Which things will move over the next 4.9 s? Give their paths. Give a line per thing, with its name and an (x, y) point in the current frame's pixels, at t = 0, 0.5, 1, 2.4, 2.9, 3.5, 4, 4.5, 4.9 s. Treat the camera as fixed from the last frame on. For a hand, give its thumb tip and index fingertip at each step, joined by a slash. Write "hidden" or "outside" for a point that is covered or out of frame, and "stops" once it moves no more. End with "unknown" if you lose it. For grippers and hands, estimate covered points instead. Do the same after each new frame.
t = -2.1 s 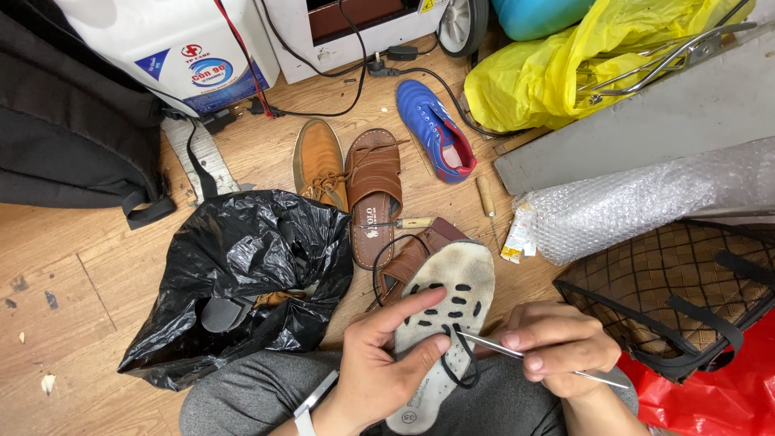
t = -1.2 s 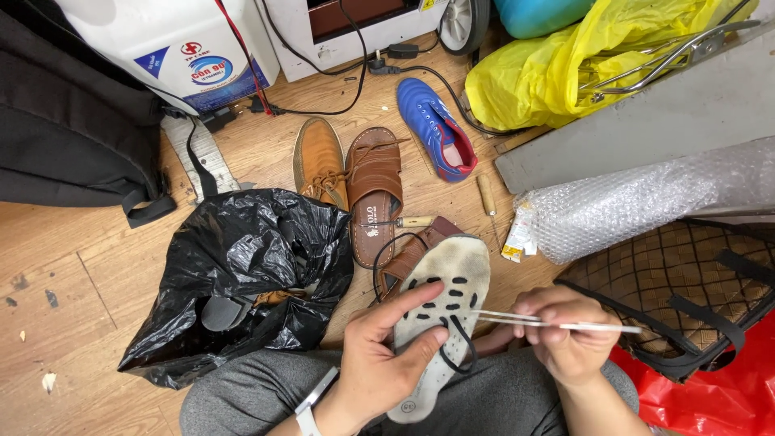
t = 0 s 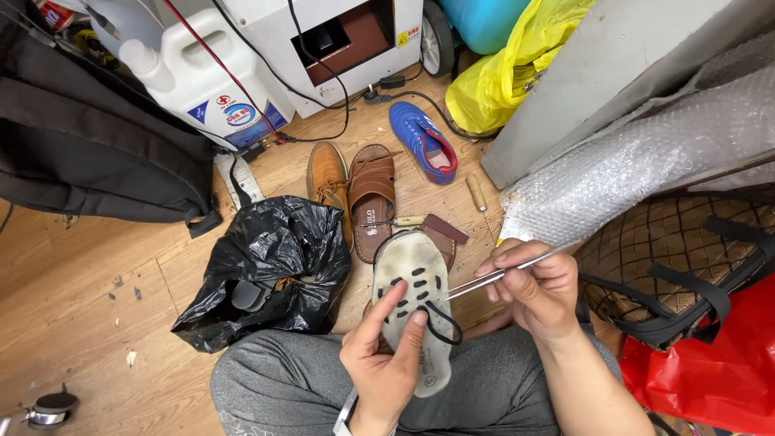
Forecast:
white perforated insole: (414, 305) (418, 312) (415, 313) (418, 314) (418, 316) (428, 333) stops
metal tweezers: (506, 271) (511, 266) (513, 265) (508, 261) (507, 262) (539, 326) (528, 343) stops
black shoelace: (440, 320) (442, 326) (440, 328) (442, 326) (443, 328) (449, 347) (450, 352) (450, 352) (446, 346)
left hand: (421, 317)/(404, 286) (425, 325)/(410, 291) (422, 326)/(407, 292) (424, 324)/(410, 292) (425, 325)/(411, 293) (432, 344)/(416, 302) stops
right hand: (510, 278)/(503, 265) (514, 270)/(504, 260) (515, 267)/(507, 259) (514, 259)/(504, 255) (511, 261)/(502, 257) (536, 340)/(534, 338) (531, 353)/(527, 363) (520, 351)/(517, 357) (516, 358)/(514, 360)

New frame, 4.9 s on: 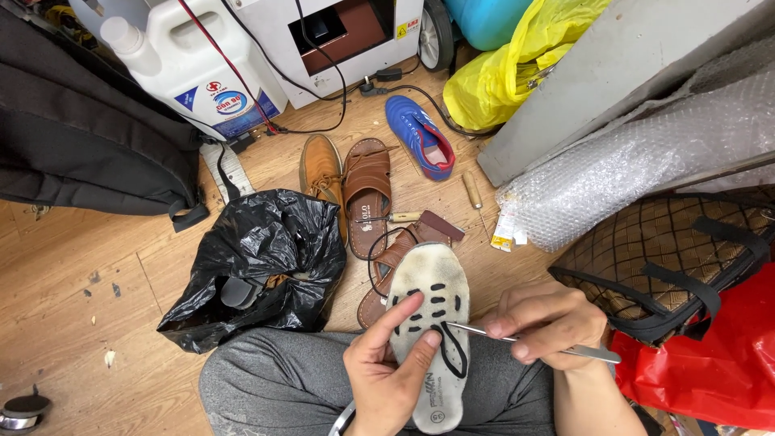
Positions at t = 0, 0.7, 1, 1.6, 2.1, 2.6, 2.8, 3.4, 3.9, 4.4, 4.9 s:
metal tweezers: (530, 342) (533, 346) (526, 338) (527, 356) (527, 348) (526, 350) (525, 359) (525, 348) (525, 355) (525, 356) (522, 342)
right hand: (522, 356)/(520, 357) (530, 358)/(522, 362) (508, 348)/(506, 350) (514, 372)/(514, 375) (518, 363)/(513, 361) (511, 358)/(513, 365) (513, 370)/(513, 376) (520, 363)/(512, 362) (506, 368)/(510, 372) (508, 368)/(510, 370) (510, 352)/(507, 355)

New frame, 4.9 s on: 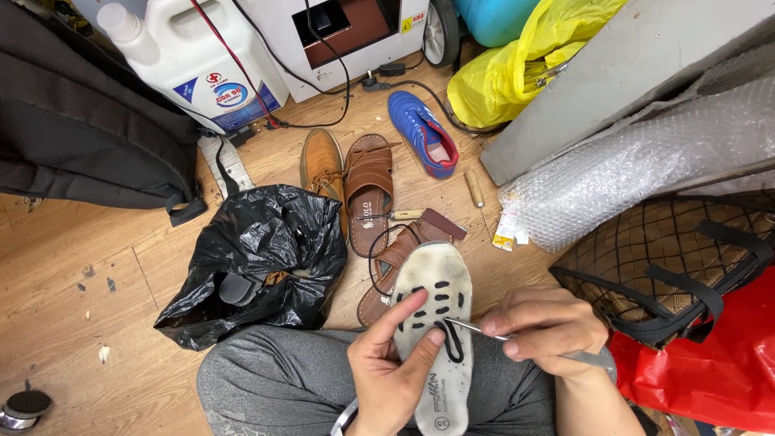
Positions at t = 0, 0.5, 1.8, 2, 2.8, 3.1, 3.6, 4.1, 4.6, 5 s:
metal tweezers: (528, 342) (530, 355) (536, 342) (533, 347) (531, 350) (530, 355) (533, 346) (526, 336) (525, 327) (524, 325)
right hand: (516, 352)/(512, 354) (519, 365)/(521, 370) (525, 350)/(526, 354) (516, 352)/(519, 360) (516, 359)/(516, 362) (511, 367)/(517, 369) (517, 352)/(519, 356) (514, 345)/(511, 349) (511, 334)/(512, 336) (516, 336)/(510, 333)

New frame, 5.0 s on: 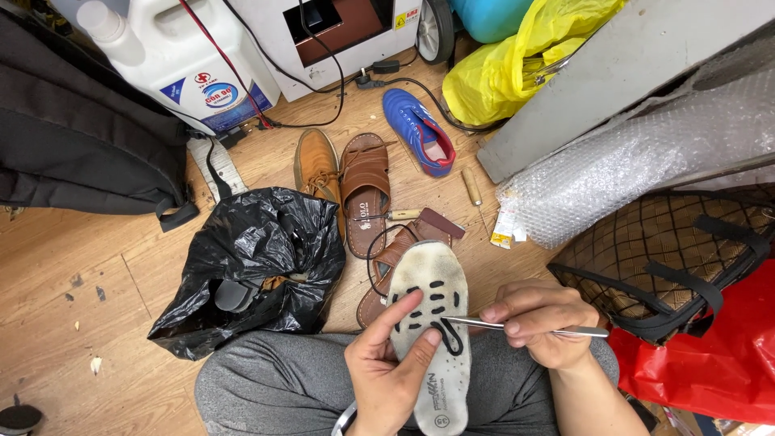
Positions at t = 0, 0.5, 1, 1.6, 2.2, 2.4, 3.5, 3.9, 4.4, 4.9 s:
metal tweezers: (524, 327) (525, 332) (533, 337) (529, 332) (542, 319) (541, 318) (537, 314) stops
right hand: (516, 338)/(510, 335) (517, 346)/(515, 344) (522, 348)/(522, 348) (512, 339)/(514, 340) (534, 331)/(536, 324) (536, 330)/(536, 325) (531, 325)/(528, 317) (530, 324)/(527, 314) stops

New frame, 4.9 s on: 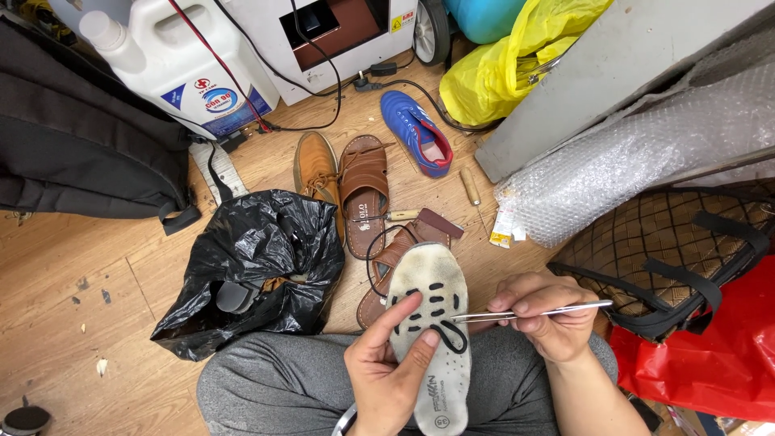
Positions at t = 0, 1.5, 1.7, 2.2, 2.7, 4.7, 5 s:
white perforated insole: (432, 333) (434, 335) (434, 335) (434, 335) (432, 335) (398, 334) (433, 342)
metal tweezers: (533, 312) (528, 311) (528, 312) (527, 310) (532, 324) (553, 326) (538, 327)
black shoelace: (451, 335) (453, 337) (453, 337) (453, 337) (450, 338) (404, 327) (448, 345)
left hand: (437, 339)/(420, 297) (437, 340)/(423, 300) (437, 340)/(423, 300) (435, 340)/(424, 299) (435, 341)/(421, 301) (394, 352)/(374, 311) (433, 349)/(418, 308)
right hand: (523, 325)/(520, 312) (522, 322)/(517, 309) (522, 322)/(517, 309) (521, 323)/(517, 309) (527, 338)/(520, 328) (516, 332)/(529, 335) (514, 341)/(518, 333)

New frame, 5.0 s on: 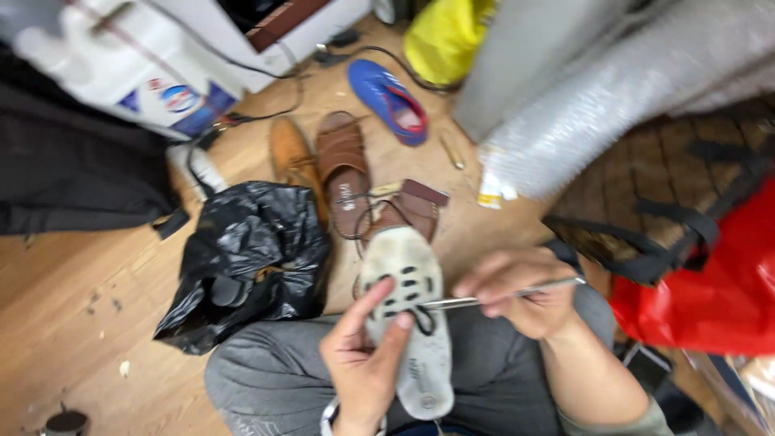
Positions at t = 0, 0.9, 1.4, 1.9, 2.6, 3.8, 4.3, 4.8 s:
white perforated insole: (407, 317) (377, 320) (381, 320) stops
metal tweezers: (501, 294) (463, 311) (465, 308) (472, 312) (472, 309) (475, 323) (475, 314) (476, 314)
black shoelace: (421, 319) (395, 317) stops
left hand: (408, 324)/(390, 286) (383, 321)/(371, 282) (385, 321)/(372, 282) stops
right hand: (480, 310)/(482, 302) (462, 320)/(459, 318) (457, 314)/(456, 315) (465, 323)/(467, 317) (460, 314)/(465, 315) (465, 332)/(467, 328) (466, 321)/(468, 320) (467, 317)/(470, 320)

